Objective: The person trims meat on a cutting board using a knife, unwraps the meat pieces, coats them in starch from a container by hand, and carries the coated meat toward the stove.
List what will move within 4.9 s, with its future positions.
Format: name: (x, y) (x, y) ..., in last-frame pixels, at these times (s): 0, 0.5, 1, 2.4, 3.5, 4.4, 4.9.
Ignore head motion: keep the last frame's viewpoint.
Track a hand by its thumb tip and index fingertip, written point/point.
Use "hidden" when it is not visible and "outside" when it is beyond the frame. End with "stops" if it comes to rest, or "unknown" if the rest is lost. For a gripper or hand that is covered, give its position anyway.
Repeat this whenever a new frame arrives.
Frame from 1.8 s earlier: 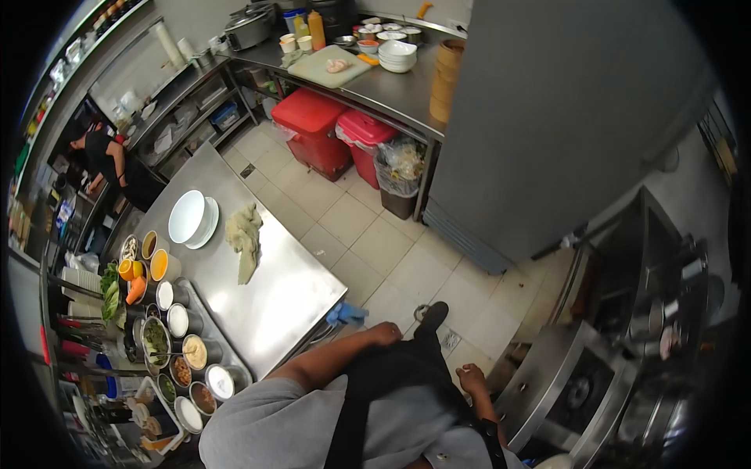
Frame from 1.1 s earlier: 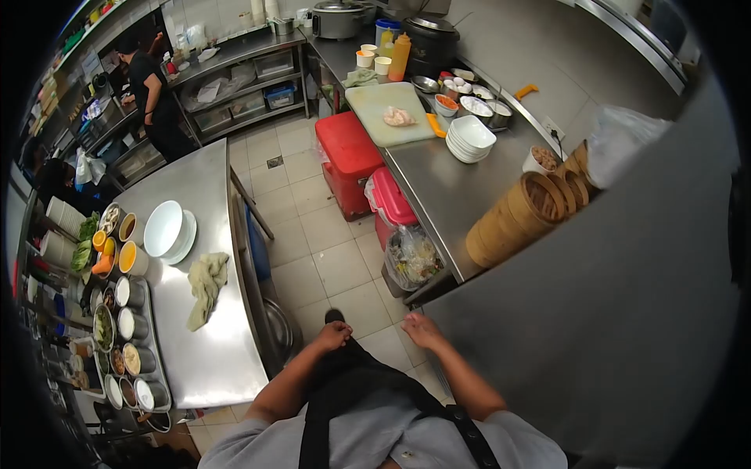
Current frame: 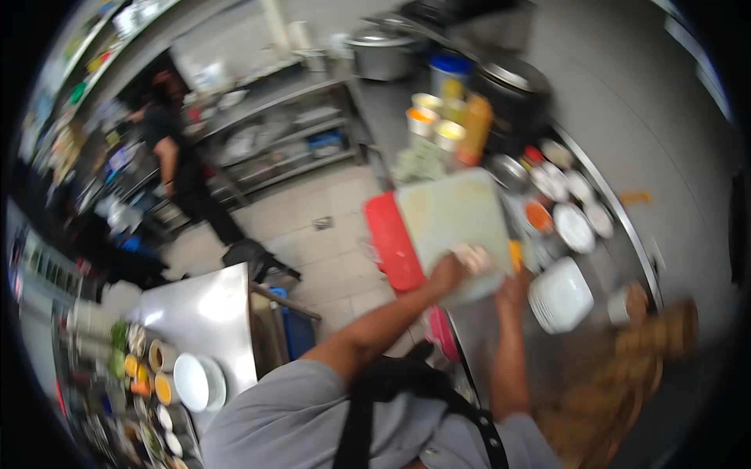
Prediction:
large knife with orange handle: (514, 237) (507, 238) (505, 266) (459, 239) (492, 231) (503, 235) (503, 235)
small scrap of clear plastic: hidden hidden hidden (452, 238) (435, 219) hidden hidden
left hand: (470, 269)/(465, 262) (465, 249)/(460, 240) (459, 248)/(455, 242) (444, 235)/(443, 234) (427, 220)/(426, 221) (462, 292)/(468, 289) (492, 175)/(488, 178)
right hand: (509, 277)/(520, 261) (503, 275)/(514, 258) (492, 305)/(498, 300) (459, 259)/(463, 263) (490, 255)/(499, 255) (437, 371)/(431, 371) (434, 370)/(435, 374)

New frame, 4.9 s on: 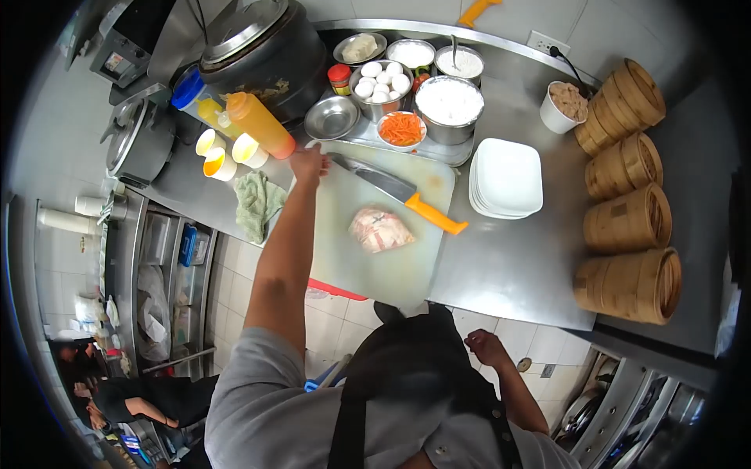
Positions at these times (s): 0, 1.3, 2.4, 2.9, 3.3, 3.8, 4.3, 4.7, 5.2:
clear plastic bag of raw meat: (380, 230) (381, 229) (315, 254) (306, 261) (315, 275) (338, 282) (353, 251) (360, 243) (367, 243)
left hand: (320, 145)/(320, 152) (353, 219)/(351, 218) (298, 252)/(314, 233) (283, 256)/(302, 236) (286, 262)/(310, 247) (314, 257)/(343, 256) (342, 256)/(333, 244) (340, 241)/(339, 239) (354, 239)/(352, 239)
right hand: (467, 341)/(471, 339) (431, 263)/(428, 236) (326, 279)/(318, 244) (320, 279)/(311, 276) (308, 286)/(295, 258) (329, 272)/(332, 267) (352, 241)/(355, 239) (365, 230)/(368, 223) (422, 231)/(432, 220)

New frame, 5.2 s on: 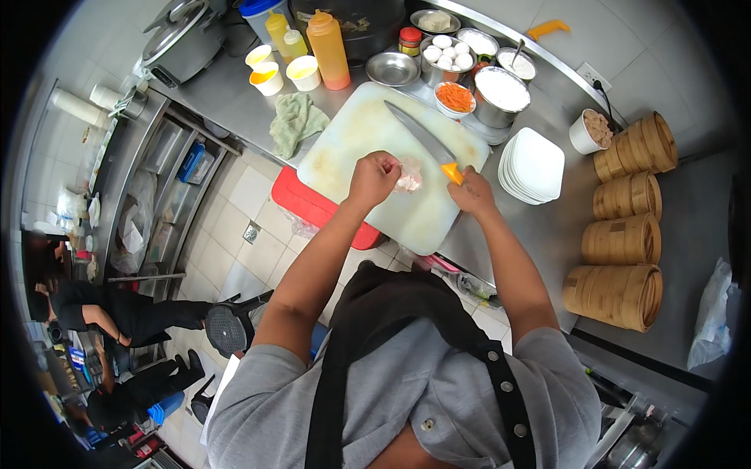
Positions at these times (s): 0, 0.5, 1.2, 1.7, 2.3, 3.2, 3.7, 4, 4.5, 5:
large knife with orange handle: (434, 148) (467, 243) (453, 238) (442, 212) (428, 186) (446, 150) (436, 136) stops
left hand: (397, 168)/(394, 168) (405, 161)/(400, 163) (414, 180)/(409, 181) (414, 188)/(411, 190) (413, 188)/(410, 189) (397, 189)/(394, 195) (376, 202)/(376, 205) (388, 174)/(375, 180) (366, 147)/(366, 157) (372, 147)/(375, 150)
right hand: (455, 184)/(464, 179) (491, 301)/(500, 291) (466, 283)/(477, 277) (456, 259)/(472, 252) (443, 228)/(457, 215) (463, 194)/(474, 184) (431, 169)/(434, 167) (428, 163)/(422, 167) (434, 142)/(435, 141) (407, 156)/(413, 149)

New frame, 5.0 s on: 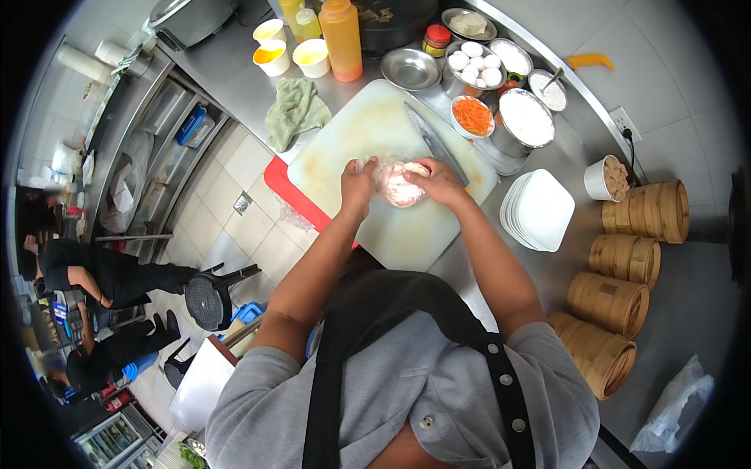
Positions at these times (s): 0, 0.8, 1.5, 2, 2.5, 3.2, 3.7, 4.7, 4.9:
clear plastic bag of raw meat: (400, 184) (400, 184) (399, 187) (397, 188) (388, 179) (389, 173) stops
handful of raw meat pieces: hidden hidden (423, 184) (424, 191) (430, 169) (416, 161) (412, 171) (436, 166) (439, 175)
small clump of raw meat: hidden hidden hidden hidden hidden hidden (396, 166) (378, 153) (381, 160)
left hand: (371, 160)/(373, 164) (385, 167)/(392, 165) (386, 170)/(393, 169) (381, 169)/(398, 170) (374, 166)/(381, 169) (409, 162)/(406, 148) (406, 163)/(406, 160) (383, 164)/(382, 143) (391, 179)/(381, 142)
right hand: (406, 177)/(415, 167) (411, 178)/(416, 177) (417, 183)/(418, 180) (421, 186)/(420, 184) (437, 166)/(436, 160) (421, 160)/(416, 148) (419, 164)/(416, 156) (432, 179)/(433, 157) (429, 194)/(435, 163)

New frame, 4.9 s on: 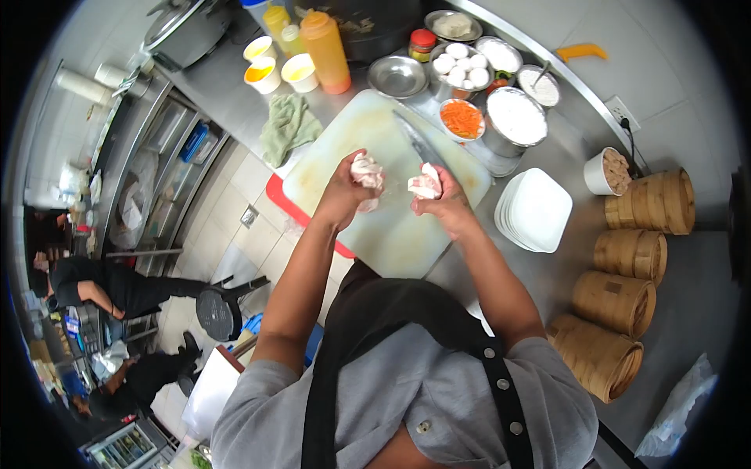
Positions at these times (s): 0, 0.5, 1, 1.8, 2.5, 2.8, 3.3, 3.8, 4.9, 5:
handful of raw meat pieces: (425, 183) (524, 99) (514, 105) (513, 102) (501, 105) (508, 111) stops
small clump of raw meat: (366, 171) (338, 184) (378, 178) hidden hidden hidden (394, 193) stops
left hand: (376, 190)/(366, 154) (349, 190)/(343, 168) (385, 172)/(391, 172) (406, 186)/(410, 181) (409, 195)/(412, 186) (415, 189)/(418, 178) (401, 183)/(402, 168) (387, 127)/(386, 119) (377, 89)/(372, 93) (376, 87)/(373, 93)
right hand: (415, 202)/(420, 171) (517, 110)/(526, 91) (508, 112)/(511, 92) (507, 111)/(509, 98) (498, 110)/(496, 101) (513, 120)/(508, 110) (507, 122)/(513, 102) (514, 114)/(513, 97) (516, 125)/(514, 104) (512, 122)/(513, 102)

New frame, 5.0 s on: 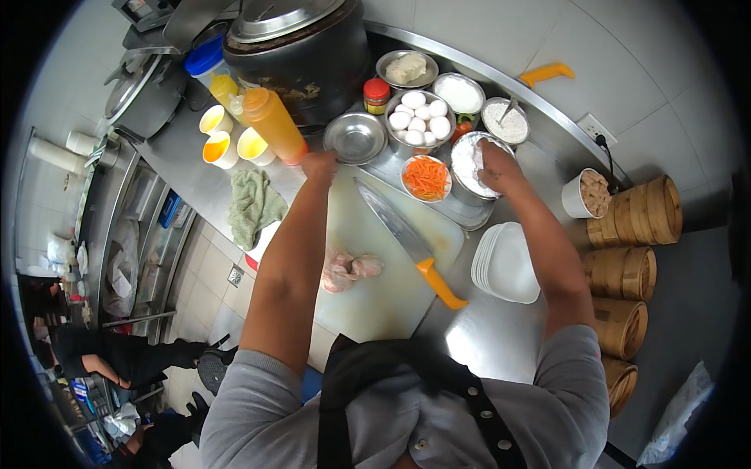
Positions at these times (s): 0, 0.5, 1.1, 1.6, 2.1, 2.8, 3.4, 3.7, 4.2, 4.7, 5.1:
handful of raw meat pieces: (479, 157) (480, 160) (487, 151) (478, 156) (486, 152) (496, 149) (410, 160) (355, 189) (353, 245) (324, 186) (348, 198)
shallow round steel dish: (354, 138) (349, 141) (365, 153) (411, 171) (441, 170) (448, 166) (397, 192) (356, 210) (331, 196) (323, 207) (323, 207)
left hand: (333, 153)/(331, 161) (329, 146)/(328, 150) (335, 165)/(332, 167) (377, 179)/(370, 183) (411, 175)/(404, 179) (426, 172)/(417, 176) (365, 201)/(358, 202) (328, 213)/(320, 214) (297, 209)/(290, 207) (371, 279)/(377, 268) (364, 272)/(366, 261)
right hand: (479, 172)/(479, 148) (482, 173)/(482, 152) (486, 162)/(484, 144) (482, 165)/(474, 155) (484, 167)/(491, 142) (496, 156)/(497, 140) (413, 169)/(404, 151) (361, 201)/(353, 185) (353, 245)/(345, 235) (328, 189)/(320, 177) (351, 188)/(345, 182)

